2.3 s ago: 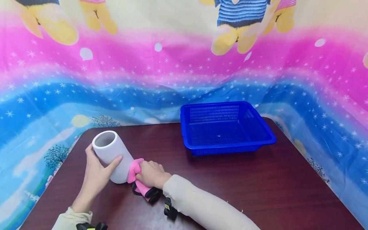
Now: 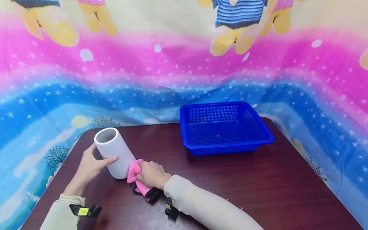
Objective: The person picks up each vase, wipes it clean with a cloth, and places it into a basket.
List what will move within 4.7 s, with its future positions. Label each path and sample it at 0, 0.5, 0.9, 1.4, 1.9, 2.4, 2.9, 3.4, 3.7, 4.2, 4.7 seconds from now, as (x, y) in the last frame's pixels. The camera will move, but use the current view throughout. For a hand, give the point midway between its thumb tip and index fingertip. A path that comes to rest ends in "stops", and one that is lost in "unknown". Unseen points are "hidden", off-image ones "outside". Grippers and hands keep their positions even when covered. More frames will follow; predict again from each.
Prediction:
pink cloth with black trim: (141, 181) (141, 181) (139, 180) (136, 178) (132, 171) (130, 167) (125, 156) (123, 154) (124, 155) (125, 156) (129, 161)
right hand: (141, 176) (140, 175) (139, 175) (135, 171) (131, 164) (129, 159) (127, 149) (125, 149) (125, 150) (126, 151) (129, 156)

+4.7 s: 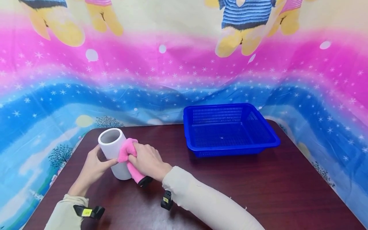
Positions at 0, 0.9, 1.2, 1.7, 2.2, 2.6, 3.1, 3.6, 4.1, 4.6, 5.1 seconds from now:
pink cloth with black trim: (132, 162) (143, 177) (142, 178) (143, 178) (143, 178) (143, 178) (140, 175) (136, 170) (132, 163) (129, 159) (130, 159)
right hand: (133, 157) (142, 174) (143, 176) (144, 175) (144, 175) (144, 173) (140, 169) (135, 163) (132, 156) (130, 152) (130, 153)

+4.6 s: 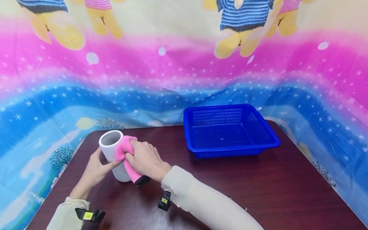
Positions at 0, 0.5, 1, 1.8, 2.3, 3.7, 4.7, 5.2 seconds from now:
pink cloth with black trim: (129, 160) (130, 160) (131, 161) (131, 161) (132, 162) (143, 178) stops
right hand: (130, 154) (130, 154) (131, 155) (131, 156) (133, 156) (143, 173) stops

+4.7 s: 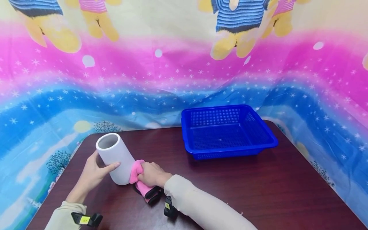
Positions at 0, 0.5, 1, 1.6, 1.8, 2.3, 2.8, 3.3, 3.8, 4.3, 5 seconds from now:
pink cloth with black trim: (142, 181) (142, 181) (141, 180) (137, 173) (136, 172) (132, 167) (127, 160) (127, 160) (128, 161) (129, 164) (134, 171)
right hand: (142, 176) (142, 176) (141, 173) (136, 167) (135, 164) (131, 158) (126, 152) (127, 154) (127, 155) (129, 158) (134, 165)

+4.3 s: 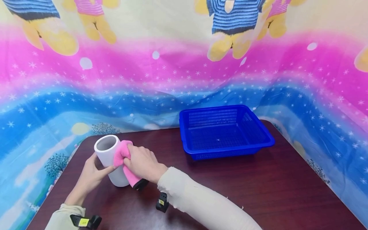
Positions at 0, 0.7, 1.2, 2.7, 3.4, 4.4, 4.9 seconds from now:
pink cloth with black trim: (128, 165) (133, 172) (133, 172) (141, 183) (141, 182) (138, 175) (137, 172)
right hand: (128, 159) (132, 166) (133, 167) (141, 177) (141, 173) (136, 166) (134, 163)

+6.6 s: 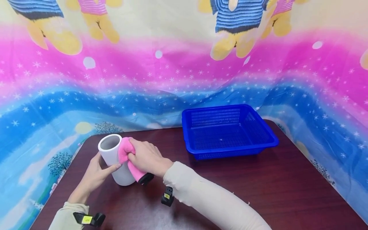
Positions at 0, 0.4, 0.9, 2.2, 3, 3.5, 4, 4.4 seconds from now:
pink cloth with black trim: (132, 161) (132, 161) (133, 162) (137, 166) (142, 174) (142, 176) (144, 178) (145, 179)
right hand: (130, 152) (131, 153) (131, 153) (133, 159) (138, 167) (140, 169) (142, 171) (143, 171)

